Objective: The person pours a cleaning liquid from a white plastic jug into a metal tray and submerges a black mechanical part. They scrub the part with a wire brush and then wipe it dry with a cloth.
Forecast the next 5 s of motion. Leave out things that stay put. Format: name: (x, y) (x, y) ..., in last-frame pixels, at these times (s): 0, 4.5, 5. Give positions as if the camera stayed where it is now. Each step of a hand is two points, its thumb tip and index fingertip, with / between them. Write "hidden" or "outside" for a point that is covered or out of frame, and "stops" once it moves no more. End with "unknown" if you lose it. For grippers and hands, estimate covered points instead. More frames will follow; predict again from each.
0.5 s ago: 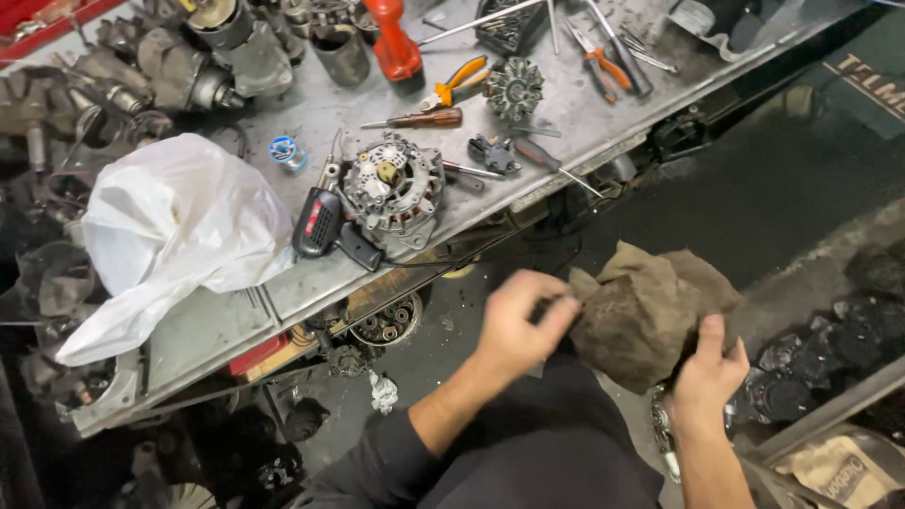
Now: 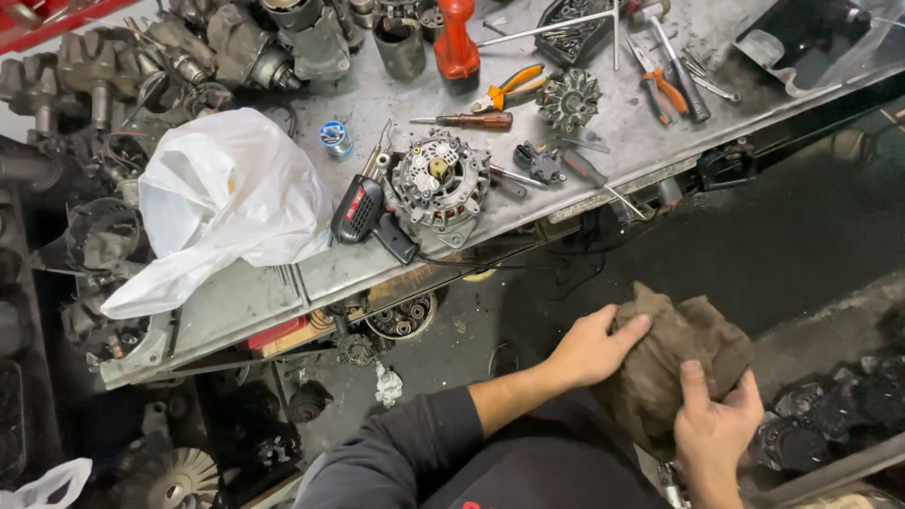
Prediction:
dirty brown cloth: (676, 361) hidden (567, 391)

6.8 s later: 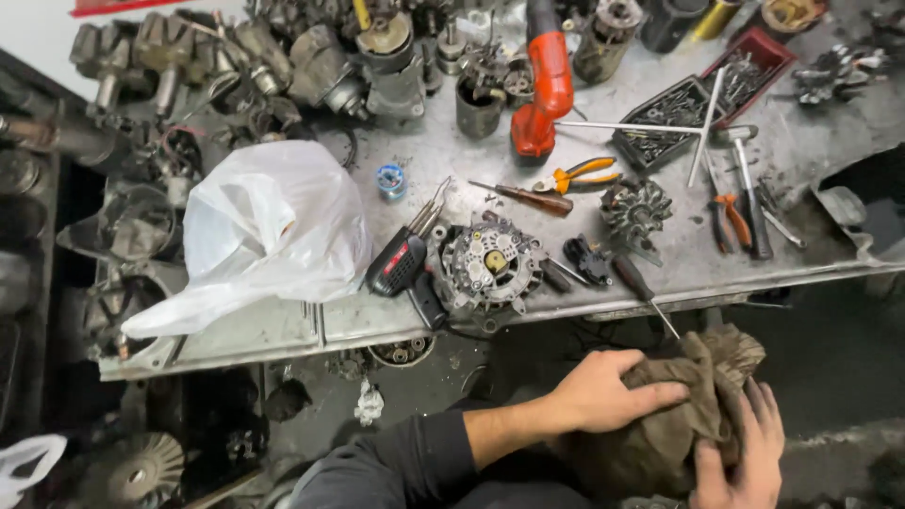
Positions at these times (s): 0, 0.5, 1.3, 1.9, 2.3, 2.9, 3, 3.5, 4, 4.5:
dirty brown cloth: (676, 417) (652, 461) (678, 410) (645, 402) (633, 378) (640, 428) (630, 424) (643, 433) (636, 444) (662, 429)
round black plastic alternator cover: hidden hidden hidden hidden (613, 311) (601, 393) (638, 380) hidden hidden hidden
left hand: (678, 391)/(657, 371) (670, 448)/(665, 427) (638, 367)/(662, 379) (612, 344)/(637, 358) (587, 355)/(621, 360) (591, 356)/(614, 370) (587, 361)/(609, 377) (594, 407)/(620, 350) (600, 388)/(611, 409) (631, 357)/(649, 380)
right hand: (702, 431)/(736, 387) (679, 468)/(698, 394) (677, 457)/(756, 429) (624, 456)/(698, 400) (572, 457)/(591, 425) outside (612, 494)/outside outside outside/(662, 464) (668, 498)/(696, 470)

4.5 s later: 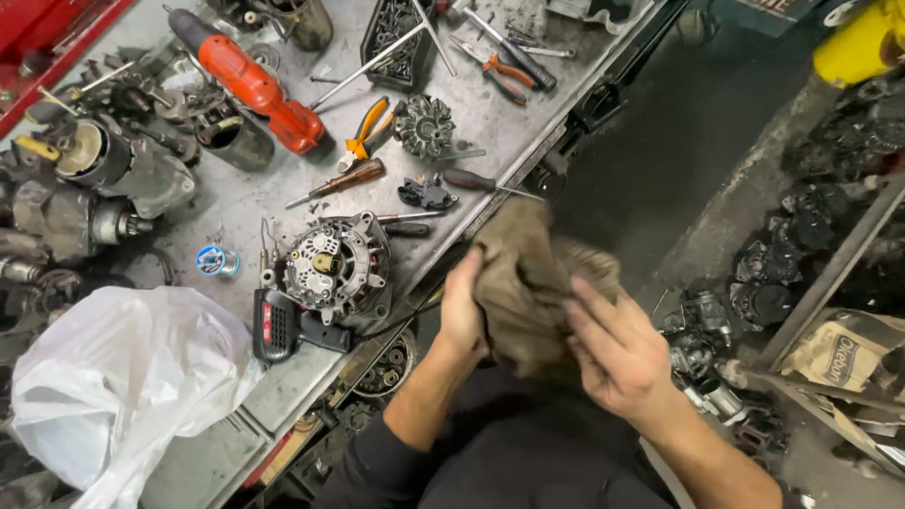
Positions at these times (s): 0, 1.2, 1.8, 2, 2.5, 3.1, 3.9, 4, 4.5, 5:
dirty brown cloth: (534, 294) (535, 311) (507, 305) (499, 305) (559, 309) (594, 350) (576, 265) (575, 265) (562, 334) (548, 275)
round black plastic alternator cover: hidden (519, 209) (559, 216) (552, 218) (604, 264) (584, 288) (533, 227) (524, 229) (482, 196) (503, 213)
left hand: (483, 256)/(514, 261) (448, 215)/(456, 205) (485, 202)/(515, 192) (478, 210)/(509, 201) (508, 262)/(527, 282) (562, 269)/(558, 261) (516, 232)/(507, 212) (507, 235)/(497, 218) (438, 195)/(428, 173) (474, 238)/(475, 221)
right hand: (564, 345)/(561, 308) (562, 407)/(556, 394) (538, 341)/(546, 307) (577, 294)/(569, 293) (674, 268)/(642, 242) (665, 243)/(642, 238) (554, 326)/(571, 272) (552, 330)/(573, 270) (594, 336)/(597, 287) (519, 335)/(511, 275)

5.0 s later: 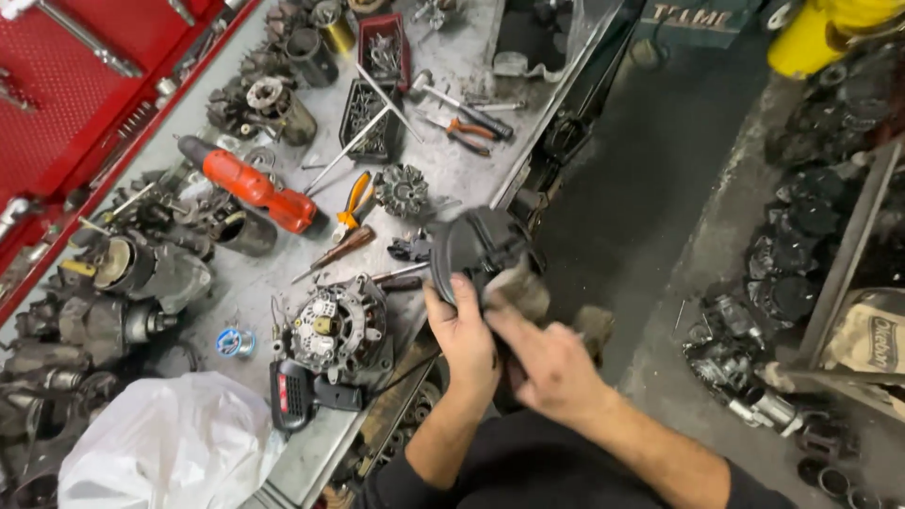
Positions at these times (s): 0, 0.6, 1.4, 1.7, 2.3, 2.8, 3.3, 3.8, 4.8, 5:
dirty brown cloth: (530, 304) (525, 327) (529, 295) (549, 292) (553, 307) (546, 334) (547, 316) (551, 377) (538, 361) (542, 385)
round black plastic alternator cover: (481, 254) (480, 266) (491, 316) (488, 301) (485, 280) (470, 283) (477, 301) (480, 310) (478, 312) (432, 288)
left hand: (458, 281)/(458, 266) (434, 278)/(450, 266) (463, 282)/(466, 274) (449, 273)/(456, 267) (456, 267)/(456, 260) (433, 268)/(439, 265) (444, 280)/(449, 282) (463, 295)/(458, 286) (439, 287)/(441, 284) (373, 267)/(385, 264)
right hand: (516, 365)/(495, 309) (517, 384)/(484, 330) (556, 365)/(526, 316) (543, 362)/(532, 306) (535, 361)/(520, 334) (565, 333)/(557, 287) (559, 299)/(549, 269) (543, 337)/(522, 306) (549, 371)/(522, 331) (564, 372)/(546, 339)

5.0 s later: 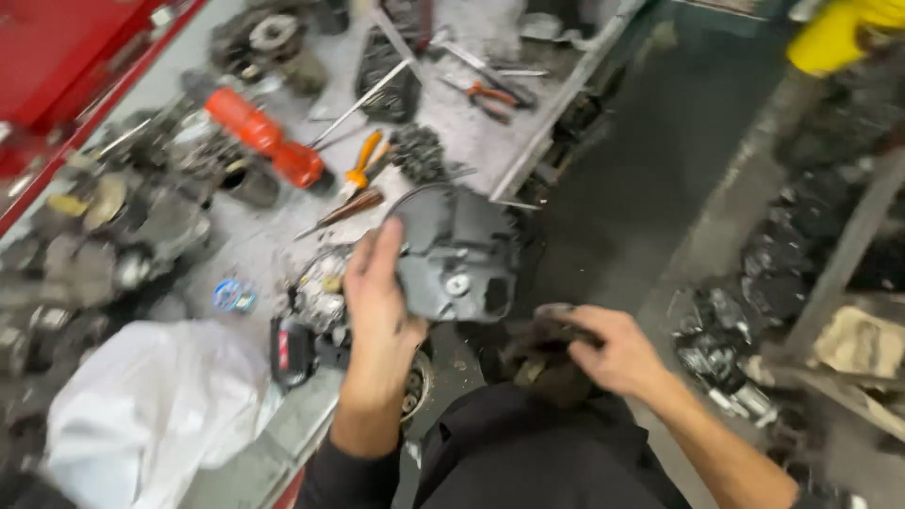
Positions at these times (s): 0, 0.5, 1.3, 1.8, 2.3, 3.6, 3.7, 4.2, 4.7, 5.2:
dirty brown cloth: (552, 361) (576, 300) (559, 342) (589, 220) (572, 344) (598, 216) (588, 243) (579, 281) (547, 346) (545, 357)
round black plastic alternator cover: (452, 254) (470, 263) (461, 262) (475, 282) (492, 286) (479, 279) (477, 292) (498, 316) (492, 266) (499, 279)
left hand: (392, 228)/(404, 226) (414, 234)/(427, 227) (414, 244)/(420, 242) (435, 252)/(440, 249) (455, 253)/(456, 254) (453, 254)/(453, 254) (449, 255)/(454, 249) (463, 268)/(473, 264) (434, 239)/(463, 228) (510, 306)/(480, 226)
right hand: (575, 349)/(559, 315) (625, 325)/(601, 285) (549, 310)/(525, 256) (564, 324)/(529, 285) (557, 335)/(542, 295) (589, 303)/(540, 276) (587, 312)/(541, 285) (588, 378)/(557, 356) (566, 305)/(554, 267) (555, 325)/(545, 287)

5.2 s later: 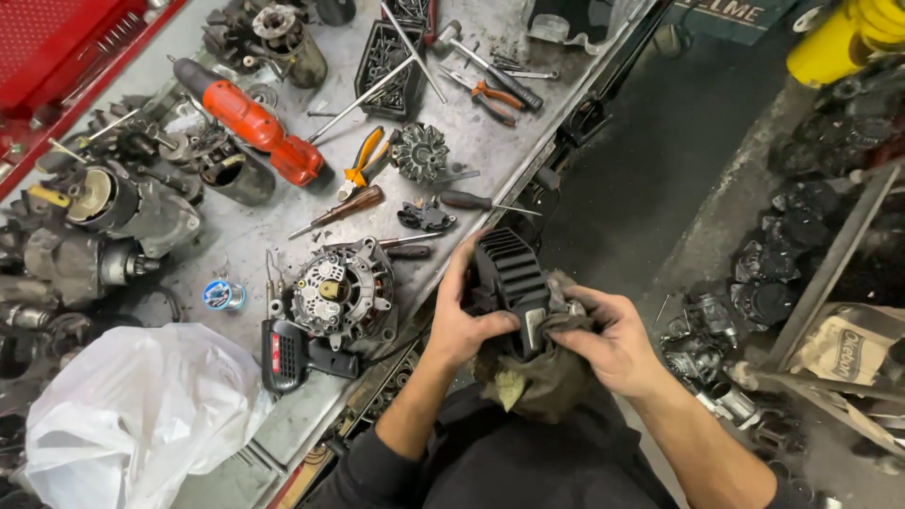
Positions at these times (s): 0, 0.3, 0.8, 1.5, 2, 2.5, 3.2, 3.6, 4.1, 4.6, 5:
dirty brown cloth: (549, 368) (580, 345) (583, 274) (572, 368) (599, 362) (575, 351) (607, 298) (577, 342) (550, 369) (584, 378) (591, 285)
round black plastic alternator cover: (506, 287) (495, 295) (498, 292) (508, 300) (500, 293) (523, 307) (504, 309) (465, 282) (526, 292) (521, 319) (509, 297)
left hand: (518, 316)/(488, 231) (516, 335)/(465, 232) (528, 334)/(480, 247) (532, 338)/(491, 258) (520, 331)/(478, 247) (528, 343)/(520, 242) (510, 334)/(487, 253) (421, 259)/(500, 246) (476, 299)/(463, 255) (515, 397)/(467, 255) (527, 350)/(473, 261)
right hand: (560, 335)/(550, 296) (580, 333)/(582, 291) (565, 326)/(563, 295) (564, 323)/(569, 305) (609, 318)/(610, 296) (548, 321)/(545, 299) (601, 278)/(590, 255) (585, 305)/(588, 283) (574, 308)/(566, 289) (585, 301)/(569, 288) (574, 286)/(576, 270)

